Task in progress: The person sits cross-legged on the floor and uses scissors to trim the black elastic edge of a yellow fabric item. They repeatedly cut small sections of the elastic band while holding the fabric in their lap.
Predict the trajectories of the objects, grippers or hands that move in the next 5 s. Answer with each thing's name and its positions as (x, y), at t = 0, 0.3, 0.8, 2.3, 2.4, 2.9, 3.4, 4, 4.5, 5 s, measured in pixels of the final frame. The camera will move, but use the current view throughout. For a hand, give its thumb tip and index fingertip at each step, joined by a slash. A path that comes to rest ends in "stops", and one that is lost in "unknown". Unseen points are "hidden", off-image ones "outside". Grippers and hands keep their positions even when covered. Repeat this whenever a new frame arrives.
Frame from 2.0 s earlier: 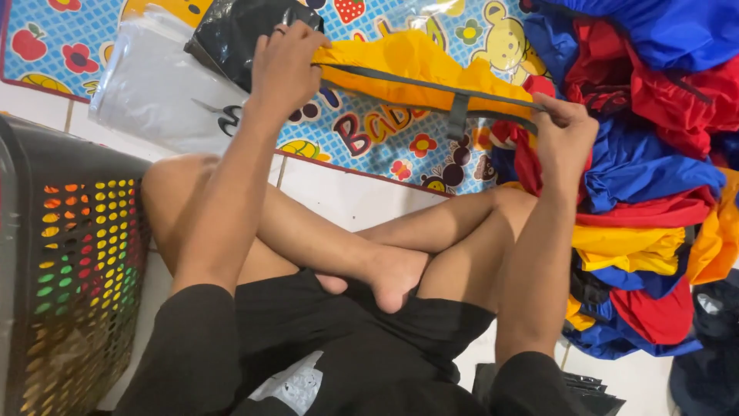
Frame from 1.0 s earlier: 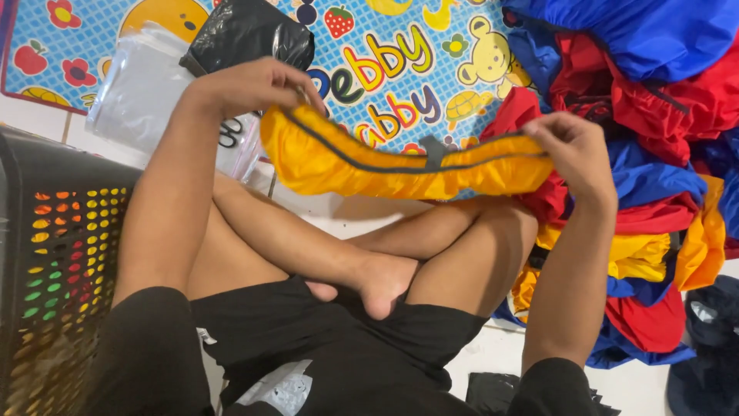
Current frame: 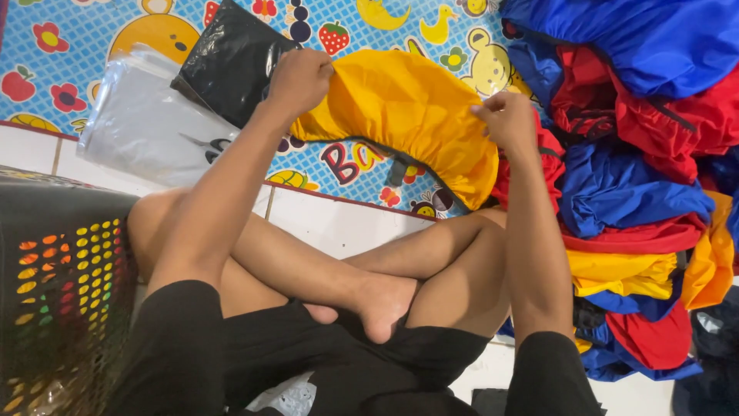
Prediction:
yellow fabric cover with black elastic edge: (398, 110) (432, 61) (446, 97) (362, 92) (372, 93) (395, 116) (390, 128) (487, 99) (434, 119) (431, 129)
left hand: (333, 65)/(332, 81) (331, 80)/(352, 72) (320, 77)/(319, 82) (327, 292)/(351, 250) (327, 289)/(348, 251) (322, 285)/(345, 250) (317, 292)/(342, 251) (324, 287)/(350, 255) (324, 291)/(354, 258) (354, 167)/(355, 157)
right hand: (471, 106)/(479, 117) (512, 143)/(505, 118) (545, 158)/(555, 152) (409, 133)/(427, 126) (423, 136)/(440, 132) (459, 143)/(462, 134) (446, 140)/(459, 124) (409, 133)/(436, 102) (394, 166)/(379, 158) (373, 184)/(385, 175)

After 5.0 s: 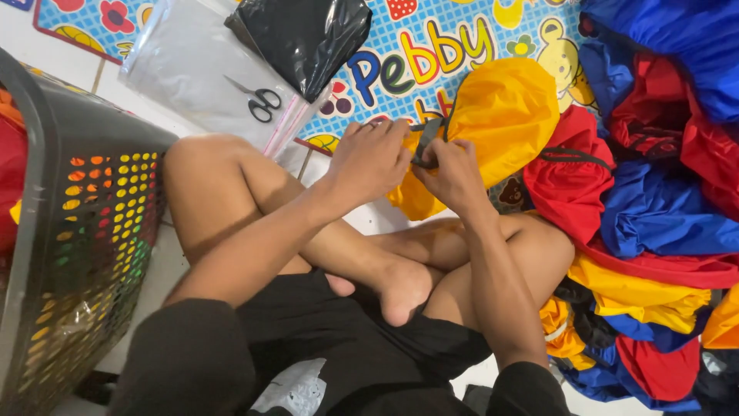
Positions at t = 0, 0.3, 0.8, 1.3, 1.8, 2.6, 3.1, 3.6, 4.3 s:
yellow fabric cover with black elastic edge: (491, 125) (461, 148) (464, 145) (427, 177) (417, 175) (454, 140) (451, 133) (432, 149) (437, 158)
black-handled scissors: (255, 98) (255, 98) (255, 98) (255, 98) (255, 98) (256, 84) (353, 103) (462, 161) (459, 171)
left hand: (406, 151)/(406, 139) (430, 180)/(439, 136) (429, 161)/(434, 149) (435, 155)/(438, 139) (450, 140)/(438, 134) (447, 114)/(454, 112) (430, 125)/(435, 111) (428, 126)/(426, 123) (444, 137)/(448, 131)
right hand: (414, 171)/(429, 163) (430, 175)/(451, 142) (435, 157)/(440, 149) (443, 152)/(433, 152) (425, 132)/(422, 121) (287, 94)/(280, 93) (346, 123)/(362, 117) (442, 182)/(466, 169) (446, 193)/(460, 179)

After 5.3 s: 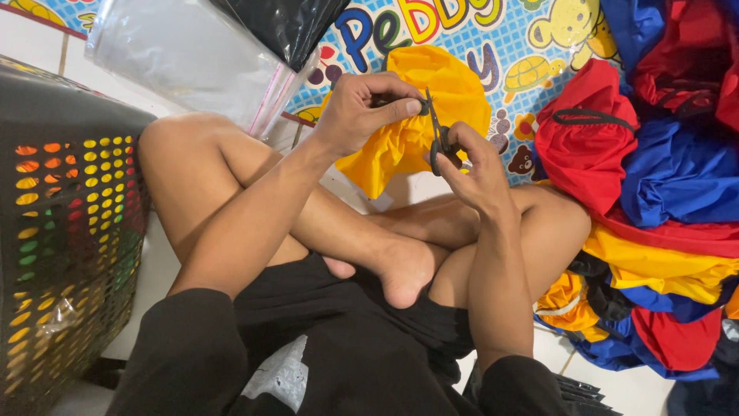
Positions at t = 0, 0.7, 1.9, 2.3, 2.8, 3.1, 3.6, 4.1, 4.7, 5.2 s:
yellow fabric cover with black elastic edge: (413, 127) (414, 87) (406, 100) (411, 136) (394, 148) (398, 153) (406, 157) (411, 152) (411, 166) (420, 164)
black-handled scissors: (438, 136) (461, 136) (426, 125) (490, 141) (444, 145) (438, 147) (442, 152) (438, 156) (451, 156) (453, 156)
left hand: (417, 105)/(423, 97) (421, 111)/(423, 85) (401, 105)/(399, 114) (398, 145)/(414, 146) (417, 155)/(422, 130) (413, 133)/(421, 128) (389, 99)/(397, 115) (400, 100)/(401, 107) (394, 136)/(395, 137) (415, 151)/(426, 143)
right hand: (437, 154)/(456, 160) (443, 148)/(465, 151) (415, 144)/(413, 138) (455, 156)/(450, 135) (427, 152)/(437, 140) (423, 155)/(430, 145) (425, 163)/(432, 150) (430, 167)/(430, 157) (434, 163)/(443, 151) (431, 164)/(437, 154)

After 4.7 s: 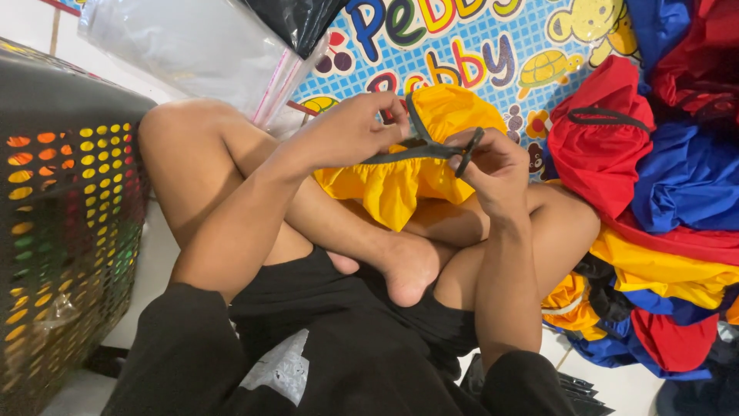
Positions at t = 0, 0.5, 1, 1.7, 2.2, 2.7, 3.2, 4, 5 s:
yellow fabric cover with black elastic edge: (421, 159) (431, 158) (424, 174) (422, 175) (403, 191) (412, 165) (399, 169) (400, 181) (400, 168)
black-handled scissors: (469, 153) (467, 152) (493, 152) (480, 140) (463, 117) (463, 177) (456, 194) (438, 193) (439, 166)
left hand: (406, 127)/(406, 128) (428, 144)/(440, 137) (436, 166)/(452, 153) (434, 168)/(439, 160) (438, 172)/(435, 162) (424, 158)/(429, 157) (416, 166)/(425, 147) (430, 161)/(401, 144) (415, 130)/(376, 120)
right hand: (445, 157)/(455, 145) (443, 158)/(449, 147) (458, 163)/(464, 153) (450, 150)/(456, 137) (443, 144)/(438, 134) (450, 206)/(463, 178) (439, 227)/(465, 198) (430, 225)/(447, 201) (438, 178)/(455, 185)

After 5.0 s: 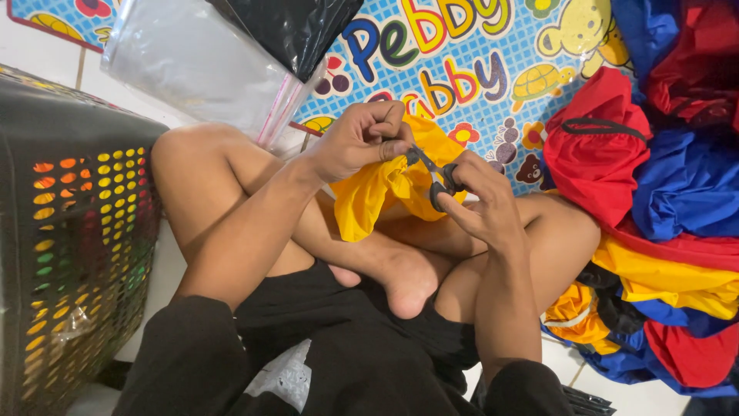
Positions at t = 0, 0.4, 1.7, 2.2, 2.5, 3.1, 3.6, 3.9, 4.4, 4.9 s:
yellow fabric cover with black elastic edge: (395, 179) (406, 167) (398, 165) (403, 164) (412, 157) (407, 152) (402, 154) (399, 157) (405, 164) (407, 161)
black-handled scissors: (436, 177) (473, 161) (441, 160) (445, 161) (447, 159) (446, 157) (434, 150) (437, 143) (456, 156) (438, 167)
left hand: (408, 143)/(371, 135) (413, 133)/(382, 137) (410, 129)/(400, 122) (418, 153)/(407, 128) (422, 141)/(429, 117) (408, 144)/(423, 134) (404, 106)/(405, 126) (395, 91)/(395, 93) (394, 91)/(383, 104) (403, 98)/(393, 114)
right hand: (436, 188)/(452, 195) (453, 174)/(474, 170) (436, 184)/(452, 173) (435, 182)/(451, 176) (433, 177)/(451, 175) (434, 177)/(451, 174) (432, 172)/(445, 167) (432, 165)/(447, 161) (445, 181)/(464, 181) (419, 193)/(450, 209)

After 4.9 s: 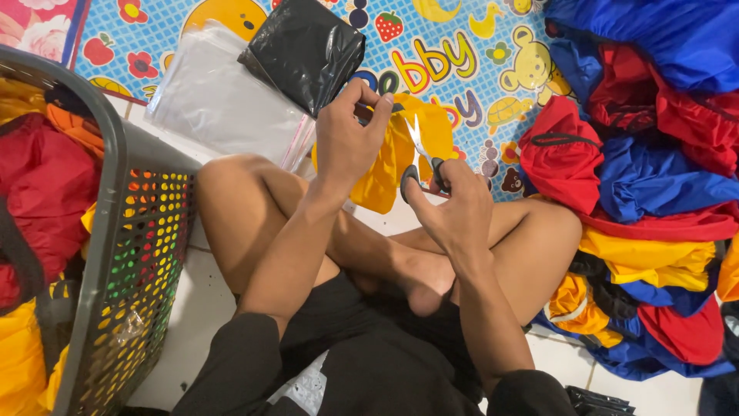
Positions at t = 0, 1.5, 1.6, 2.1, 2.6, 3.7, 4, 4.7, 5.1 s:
yellow fabric cover with black elastic edge: (395, 150) (410, 147) (410, 148) (407, 154) (379, 173) (380, 189) (384, 189) (369, 194) (373, 184)
black-handled scissors: (420, 158) (412, 157) (414, 159) (478, 143) (418, 135) (448, 139) (454, 134) (447, 144) (447, 154)
left hand: (388, 99)/(380, 113) (408, 112)/(400, 115) (410, 114)/(403, 115) (404, 105)/(405, 115) (381, 111)/(379, 128) (394, 158)/(394, 154) (394, 163)/(399, 161) (392, 169)/(393, 159) (397, 160)/(396, 132)
right hand: (408, 183)/(435, 193) (409, 179)/(431, 186) (411, 180)/(432, 188) (480, 129)/(450, 147) (398, 159)/(418, 152) (412, 168)/(438, 160) (415, 173)/(442, 163) (419, 170)/(422, 164) (433, 164)/(416, 180)

